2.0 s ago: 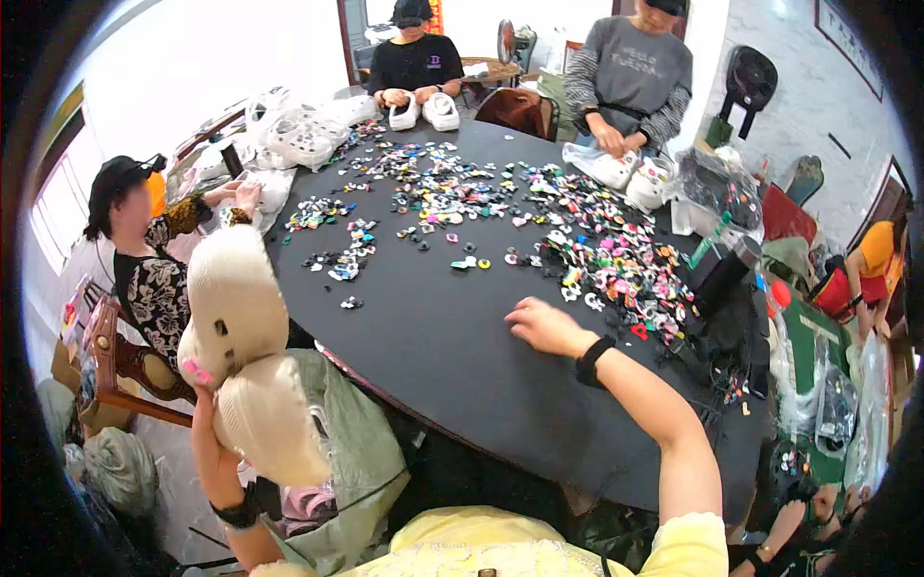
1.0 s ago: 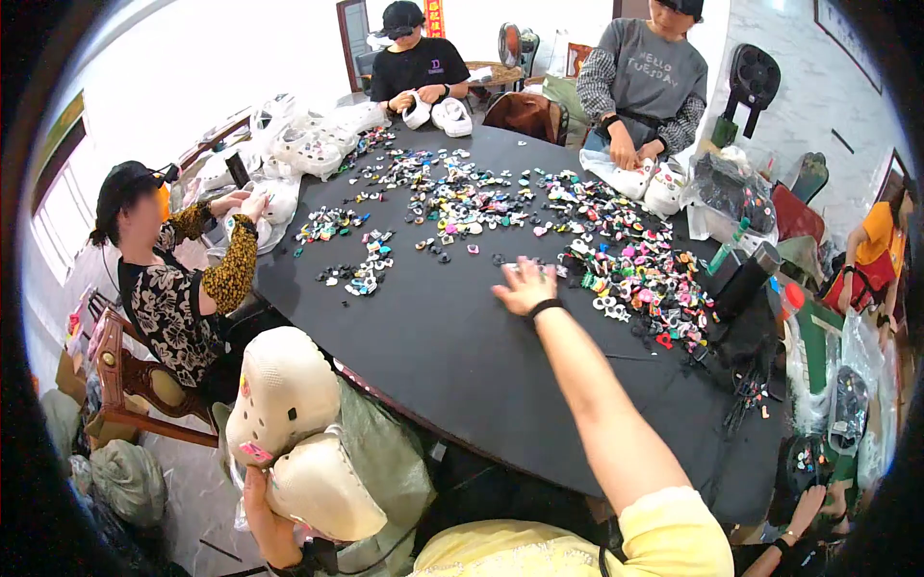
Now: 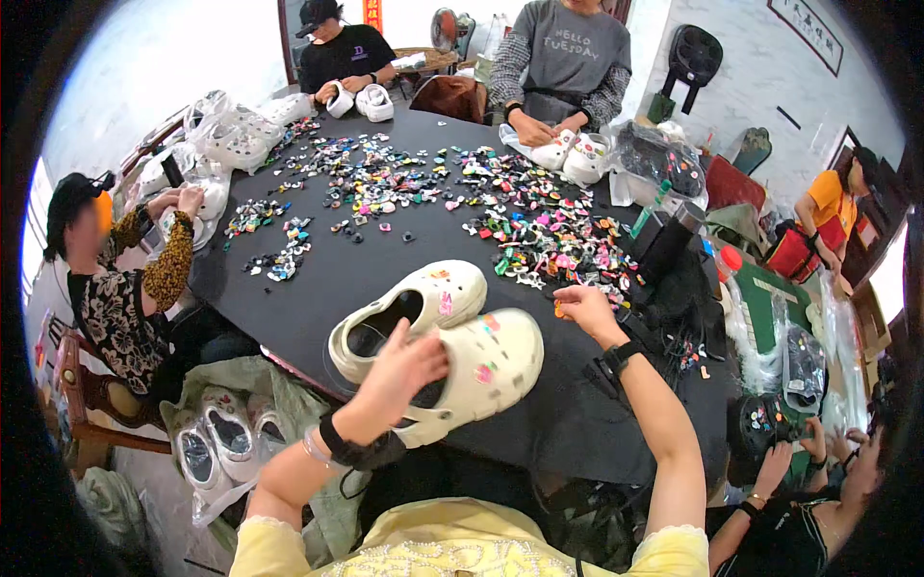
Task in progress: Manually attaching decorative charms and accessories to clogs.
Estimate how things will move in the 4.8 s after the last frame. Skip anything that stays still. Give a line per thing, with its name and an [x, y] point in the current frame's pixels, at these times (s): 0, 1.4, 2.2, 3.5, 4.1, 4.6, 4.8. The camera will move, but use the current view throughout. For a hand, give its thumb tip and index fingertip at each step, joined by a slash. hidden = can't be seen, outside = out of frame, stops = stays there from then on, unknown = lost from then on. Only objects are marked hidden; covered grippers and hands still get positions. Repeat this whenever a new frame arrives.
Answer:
cream clog with colourful charms: [465, 375] [455, 386] [455, 386] [455, 387] [461, 402] stops
small orange charm: [559, 310] [702, 348] hidden hidden hidden hidden hidden
left hand: [430, 332]/[430, 322] [423, 514]/[441, 500] [418, 526]/[434, 506] [479, 383]/[478, 371] [487, 440]/[484, 423] [490, 455]/[495, 435] [488, 449]/[490, 429]
right hand: [561, 307]/[556, 296] [716, 345]/[710, 337] [552, 308]/[559, 301] [608, 345]/[611, 329] [586, 308]/[592, 299] [581, 296]/[579, 283] [569, 311]/[567, 298]

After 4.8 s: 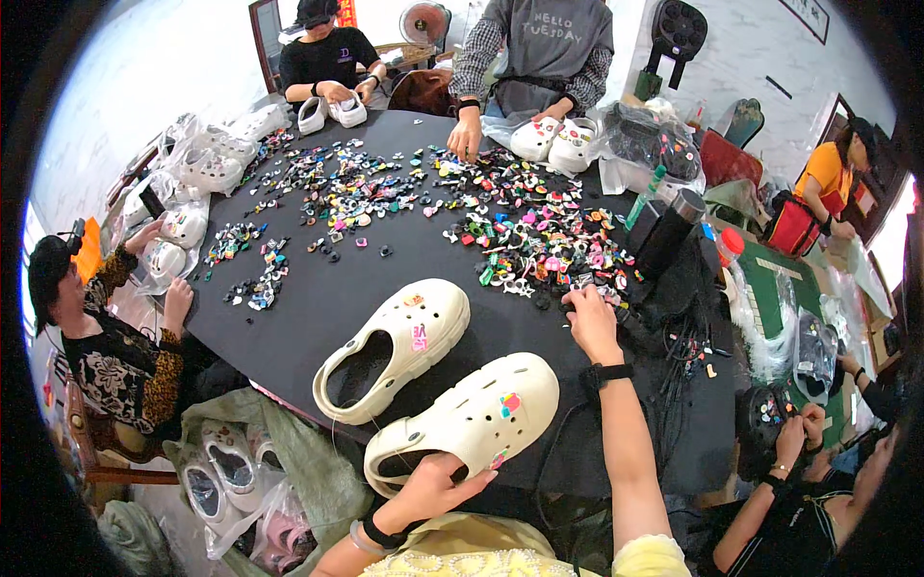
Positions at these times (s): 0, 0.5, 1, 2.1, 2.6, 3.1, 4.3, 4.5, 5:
cream clog with colourful charms: [463, 423] [460, 423] [458, 418] [446, 416] [460, 417] [472, 425] [474, 432] [471, 429] [471, 422]
blue cartoon character charm: hidden [598, 305] [594, 294] [482, 413] [479, 421] [496, 445] hidden hidden [498, 450]
left hand: [491, 478]/[492, 457] [487, 480]/[487, 457] [483, 470]/[481, 448] [474, 451]/[481, 442] [486, 453]/[489, 439] [500, 466]/[498, 437] [510, 473]/[506, 448] [510, 470]/[504, 444] [504, 467]/[502, 439]
right hand: [569, 316]/[567, 303] [597, 305]/[604, 296] [597, 296]/[598, 289] [495, 415]/[489, 401] [496, 429]/[489, 415] [507, 435]/[505, 423] [501, 444]/[475, 431] [498, 446]/[476, 428] [517, 458]/[497, 438]

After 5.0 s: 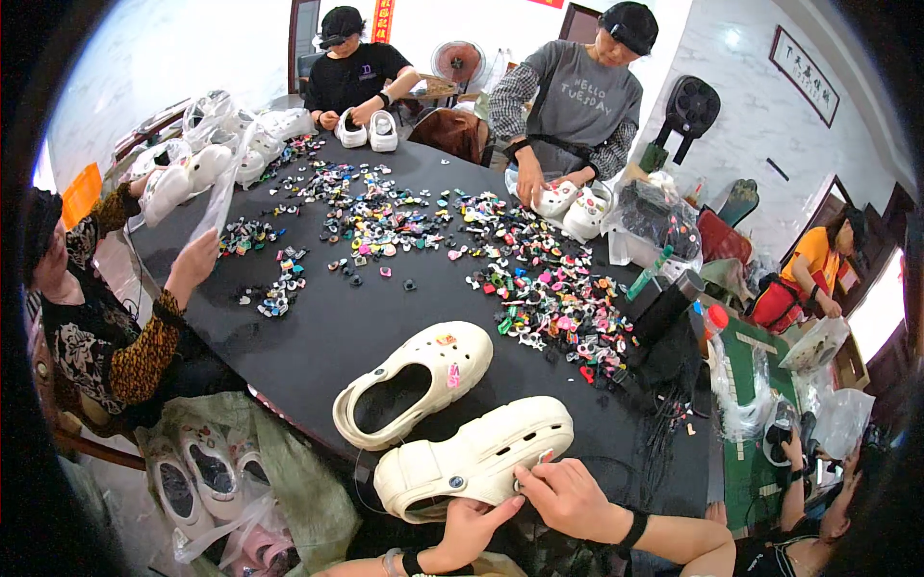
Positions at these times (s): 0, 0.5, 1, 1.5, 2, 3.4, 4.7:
cream clog with colourful charms: [474, 459] [472, 456] [472, 459] [474, 461] [473, 459] [465, 458] [462, 442]
blue cartoon character charm: [518, 483] [535, 458] [522, 470] [516, 474] [517, 474] hidden hidden
left hand: [520, 499]/[516, 475] [520, 494]/[511, 470] [522, 500]/[513, 476] [522, 503]/[517, 486] [520, 503]/[515, 485] [513, 503]/[506, 481] [494, 473]/[496, 457]
right hand: [533, 491]/[520, 472] [539, 469]/[541, 451] [531, 479]/[529, 467] [525, 490]/[521, 473] [520, 490]/[522, 476] [500, 475]/[458, 462] [495, 463]/[502, 453]

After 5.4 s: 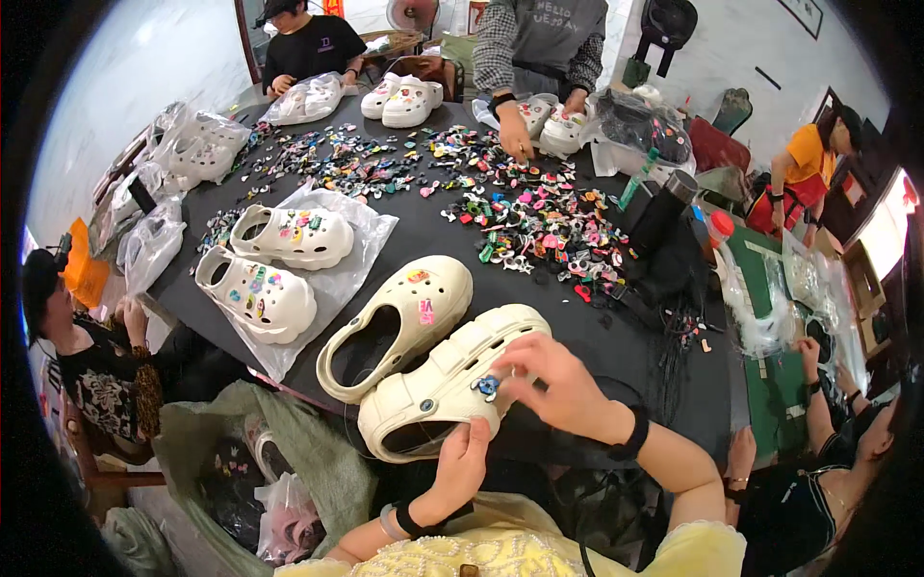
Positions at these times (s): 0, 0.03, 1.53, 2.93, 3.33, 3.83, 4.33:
blue cartoon character charm: [488, 387] [488, 387] [445, 360] [450, 362] [451, 360] [453, 360] [484, 366]
round blue charm: hidden hidden hidden [568, 281] [555, 285] [559, 299] [513, 354]
left hand: [483, 416]/[493, 410] [483, 415]/[494, 412] [486, 404]/[478, 390] [490, 407]/[480, 392] [490, 407]/[480, 390] [491, 408]/[479, 388] [511, 428]/[495, 413]
right hand: [511, 380]/[501, 361] [514, 373]/[507, 354] [587, 281]/[581, 281] [579, 292]/[570, 279] [562, 296]/[559, 284] [571, 297]/[555, 297] [528, 364]/[520, 356]

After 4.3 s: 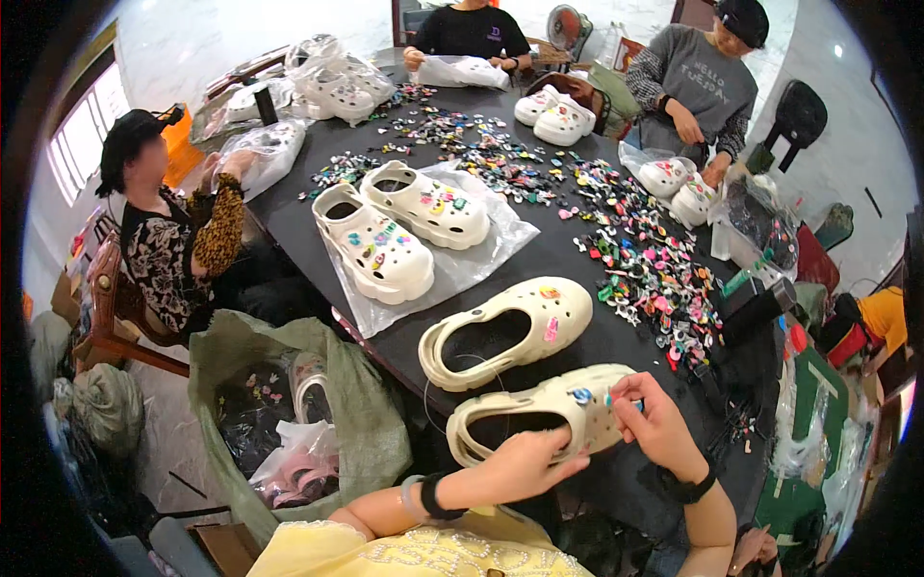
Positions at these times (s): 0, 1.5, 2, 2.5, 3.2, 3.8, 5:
pair of white decorated clogs: [400, 225] [734, 506] [681, 467] [689, 477] [689, 481] [761, 518] hidden
clear plastic bag: [445, 260] [445, 260] [445, 260] [423, 226] [831, 454] hidden hidden
blue cartoon character charm: [580, 395] [573, 362] stops
left hand: [590, 459]/[576, 441] [757, 564]/[770, 550] [647, 408]/[664, 360] [408, 279]/[402, 277] [554, 461]/[584, 422] [437, 362]/[439, 347] [399, 269]/[399, 266]
right hand: [622, 407]/[617, 398] [776, 500]/[776, 484] [782, 483]/[780, 472] [784, 459]/[794, 458] [762, 442]/[794, 414] [721, 495]/[739, 462] [814, 523]/[823, 504]

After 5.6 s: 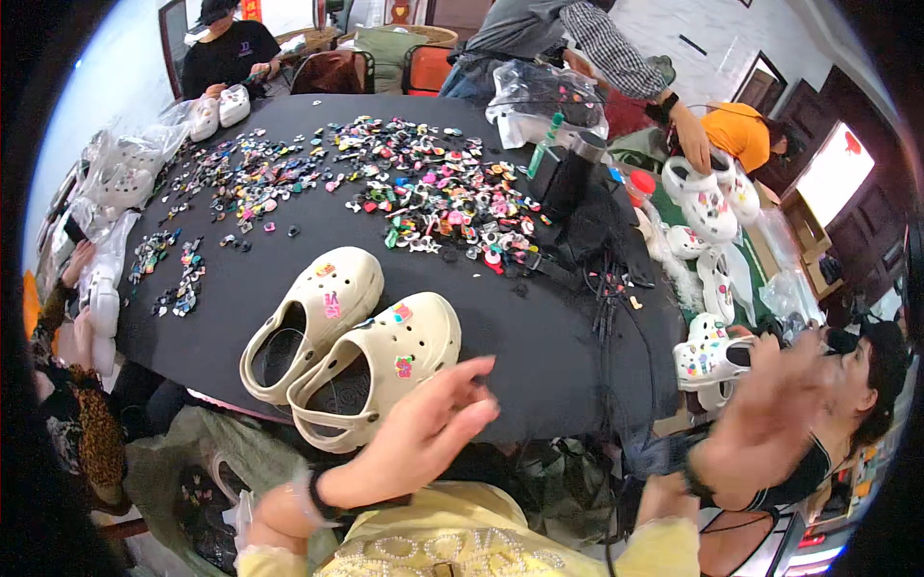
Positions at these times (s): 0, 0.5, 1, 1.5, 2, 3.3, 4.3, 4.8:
cream clog with colourful charms: [375, 369] [375, 369] [375, 369] [388, 367] [442, 395] [446, 406] [440, 415] [422, 396]
blue cartoon character charm: [367, 323] [367, 323] [367, 323] [379, 335] [449, 379] [452, 408] [448, 422] [412, 379]
round blue charm: hidden hidden hidden [460, 359] [485, 399] hidden hidden hidden
left hand: [484, 409]/[484, 363] [544, 444]/[551, 419] [388, 445]/[387, 417] [419, 372]/[415, 353] [485, 417]/[476, 403] [489, 437]/[475, 418] [484, 452]/[477, 431] [461, 417]/[460, 410]

